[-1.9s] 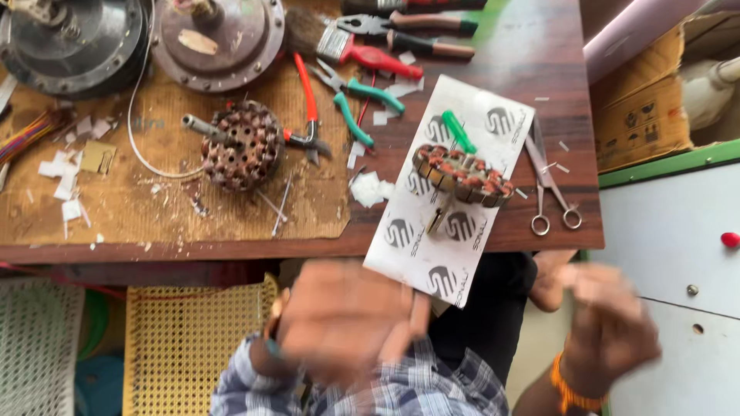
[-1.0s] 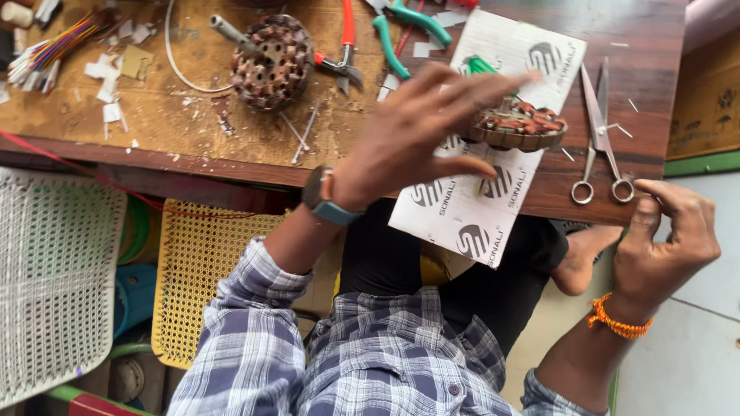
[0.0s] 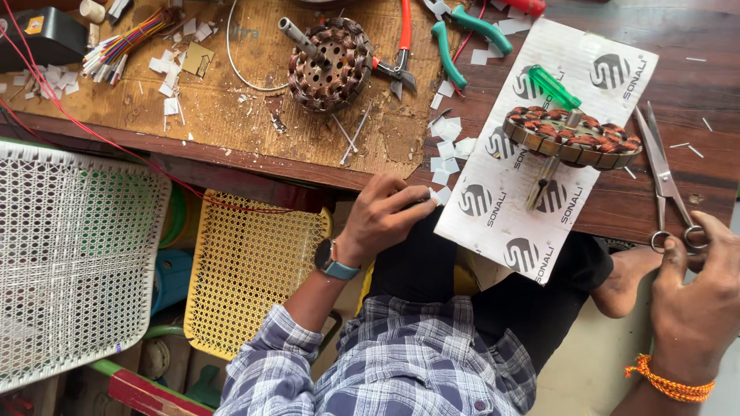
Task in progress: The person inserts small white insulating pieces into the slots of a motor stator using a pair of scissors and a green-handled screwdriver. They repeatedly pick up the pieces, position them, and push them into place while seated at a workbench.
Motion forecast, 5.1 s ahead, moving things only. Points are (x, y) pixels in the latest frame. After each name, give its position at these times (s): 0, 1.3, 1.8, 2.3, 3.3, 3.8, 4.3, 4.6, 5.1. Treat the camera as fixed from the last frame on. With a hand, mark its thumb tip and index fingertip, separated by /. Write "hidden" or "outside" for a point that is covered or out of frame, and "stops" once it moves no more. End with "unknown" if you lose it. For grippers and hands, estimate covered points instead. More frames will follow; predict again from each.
steel scissors: (666, 185) outside (634, 317) (499, 269) (553, 254) (514, 249) (634, 248) (672, 248) (696, 164)
small white insulating piece: (437, 196) (428, 132) (480, 188) (507, 211) (488, 192) (509, 208) (480, 178) (475, 186) (491, 214)
left hand: (420, 205)/(435, 199) (426, 138)/(429, 115) (466, 198)/(473, 188) (499, 219)/(502, 215) (478, 192)/(476, 185) (498, 212)/(502, 201) (471, 173)/(469, 172) (473, 188)/(482, 178) (484, 215)/(486, 210)
right hand: (671, 249)/(697, 231) (711, 286)/outside (540, 343)/(545, 322) (466, 333)/(457, 277) (496, 318)/(499, 266) (477, 327)/(474, 266) (580, 306)/(598, 259) (611, 300)/(628, 260) (669, 226)/(695, 223)

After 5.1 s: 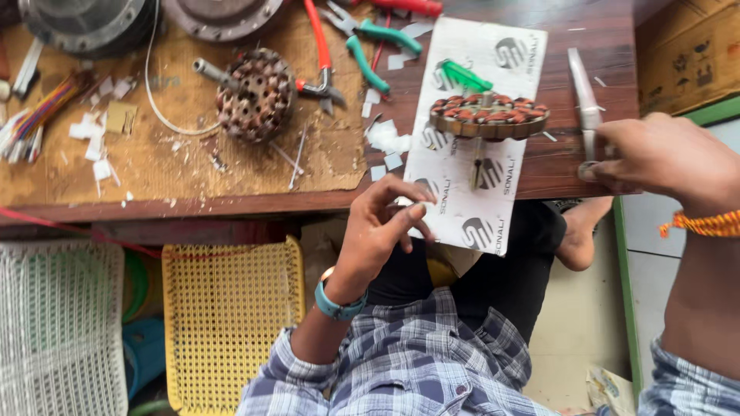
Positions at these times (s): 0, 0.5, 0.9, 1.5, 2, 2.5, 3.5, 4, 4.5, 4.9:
steel scissors: (590, 118) (564, 119) (564, 119) (564, 119) (564, 119) (570, 117) (536, 234) (509, 254) (502, 251) (627, 205)
small white insulating piece: (425, 206) (449, 215) (467, 216) (453, 208) (456, 226) (387, 178) (508, 208) (508, 207) (494, 201) (471, 181)
left hand: (419, 208)/(420, 203) (440, 218)/(444, 213) (458, 217)/(457, 207) (446, 209)/(453, 199) (451, 222)/(460, 210) (391, 186)/(393, 169) (496, 206)/(500, 196) (500, 205)/(501, 202) (490, 200)/(494, 195) (460, 178)/(463, 177)
right hand: (587, 176)/(607, 168) (565, 181)/(574, 163) (471, 218)/(477, 202) (572, 167)/(600, 155) (588, 168)/(610, 148) (572, 164)/(609, 149) (513, 307)/(499, 260) (492, 325)/(476, 271) (491, 318)/(483, 285) (592, 269)/(596, 229)

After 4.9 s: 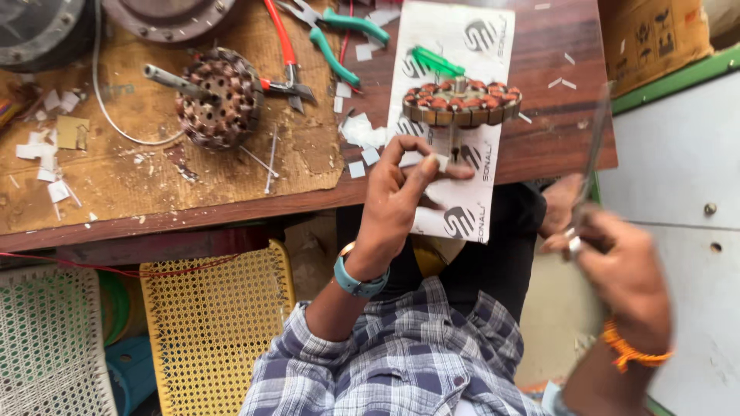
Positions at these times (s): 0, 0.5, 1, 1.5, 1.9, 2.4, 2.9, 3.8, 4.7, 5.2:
steel scissors: (590, 173) (546, 108) (534, 108) stops
small white insulating piece: (441, 162) (406, 185) (441, 198) (455, 203) (445, 196) (434, 190) (442, 177) (430, 206) (466, 212) (467, 216)
left hand: (429, 159)/(432, 158) (406, 189)/(404, 181) (433, 203)/(426, 200) (449, 208)/(449, 202) (438, 201)/(442, 195) (423, 198)/(422, 192) (435, 193)/(431, 174) (424, 214)/(418, 203) (463, 218)/(457, 209) (464, 221)/(446, 222)
right hand: (562, 239)/(562, 200) (530, 168)/(534, 132) (449, 204)/(451, 187) (460, 208)/(469, 199) (448, 203)/(455, 192) (439, 188)/(441, 175) (441, 171)/(445, 167) (427, 204)/(441, 198) (459, 208)/(476, 201) (463, 204)/(479, 198)

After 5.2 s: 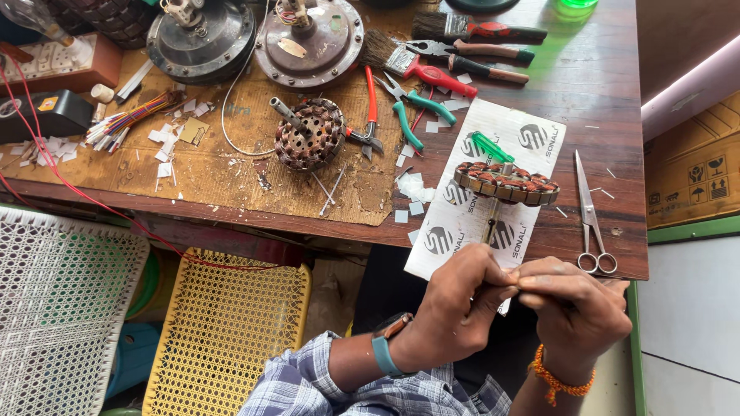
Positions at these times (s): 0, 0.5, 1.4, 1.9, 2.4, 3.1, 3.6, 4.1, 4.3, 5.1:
flat copper-wound stator with shaft: (505, 184) (505, 184) (505, 184) (505, 184) (535, 171) (522, 182) (516, 180) (518, 181) (516, 182) (519, 190)
small white insulating piece: (517, 284) (490, 256) (490, 267) (552, 273) (576, 184) (536, 196) (536, 196) (554, 175) (546, 182) (536, 187)
left hand: (514, 288)/(498, 283) (489, 261)/(484, 259) (464, 292)/(477, 274) (509, 244)/(551, 227) (543, 189)/(564, 105) (531, 190)/(553, 136) (524, 185)/(542, 155) (536, 190)/(545, 157) (537, 192)/(545, 159) (538, 202)/(539, 169)
right hand: (515, 274)/(530, 273) (498, 247)/(501, 248) (495, 283)/(495, 283) (568, 280)/(567, 268) (571, 214)/(583, 215) (538, 207)/(549, 205) (535, 203)/(545, 206) (557, 177)/(575, 174) (550, 181)/(556, 177) (544, 190)/(548, 181)

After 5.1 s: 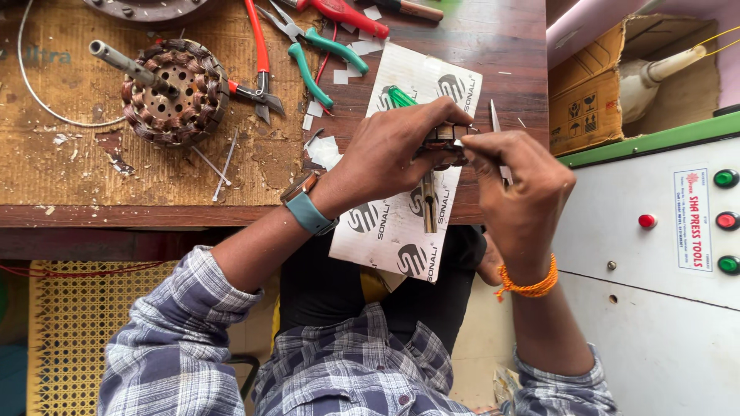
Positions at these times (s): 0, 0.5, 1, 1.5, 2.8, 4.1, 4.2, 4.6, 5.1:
flat copper-wound stator with shaft: (435, 143) (428, 150) (431, 150) (431, 149) (428, 164) (421, 154) (423, 153) (422, 156) (427, 160)
small white insulating piece: (459, 143) (458, 157) (452, 156) (451, 156) (447, 179) hidden hidden hidden hidden
left hand: (458, 159)/(460, 121) (451, 160)/(467, 118) (445, 163)/(453, 129) (447, 163)/(453, 128) (438, 190)/(447, 147) (437, 195)/(430, 159) (438, 197)/(431, 161) (436, 199)/(430, 165) (435, 198)/(436, 160)
right hand: (467, 147)/(471, 137) (467, 161)/(475, 155) (464, 157)/(467, 154) (466, 162)/(458, 155) (440, 179)/(462, 146) (437, 194)/(450, 155) (438, 197)/(450, 158) (437, 199)/(446, 167) (438, 193)/(452, 159)

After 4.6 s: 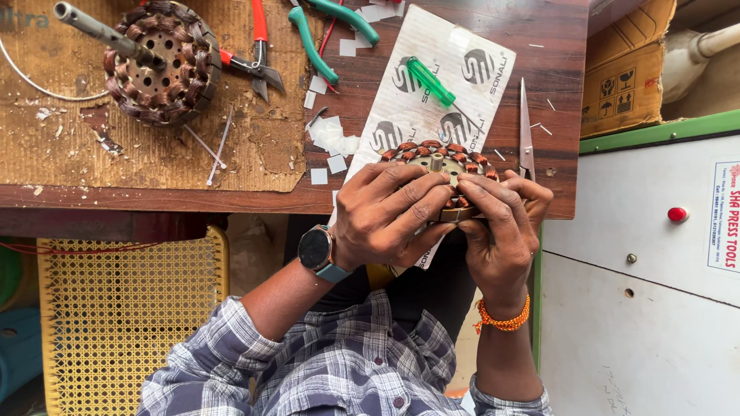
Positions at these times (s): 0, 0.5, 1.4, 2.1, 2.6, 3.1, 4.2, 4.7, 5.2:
flat copper-wound stator with shaft: (439, 177) (446, 186) (427, 134) (439, 154) stops
steel scissors: (526, 153) (526, 153) (526, 153) (526, 153) (526, 153) (507, 186) (417, 304) (402, 292) (424, 271)
small white insulating piece: hidden hidden hidden hidden (326, 220) (272, 141) (412, 233) (395, 224) (373, 208)
left hand: (451, 219)/(446, 184) (450, 216)/(454, 178) (448, 139)/(448, 89) (320, 238)/(326, 200) (316, 221)/(314, 214) (277, 148)/(268, 117) (405, 234)/(407, 223) (387, 225)/(387, 223) (361, 217)/(358, 212)
right hand: (453, 221)/(464, 183) (454, 214)/(471, 175) (512, 202)/(519, 190) (501, 214)/(519, 207) (505, 203)/(511, 199) (489, 233)/(520, 194) (399, 355)/(379, 300) (396, 343)/(385, 311) (404, 326)/(392, 283)

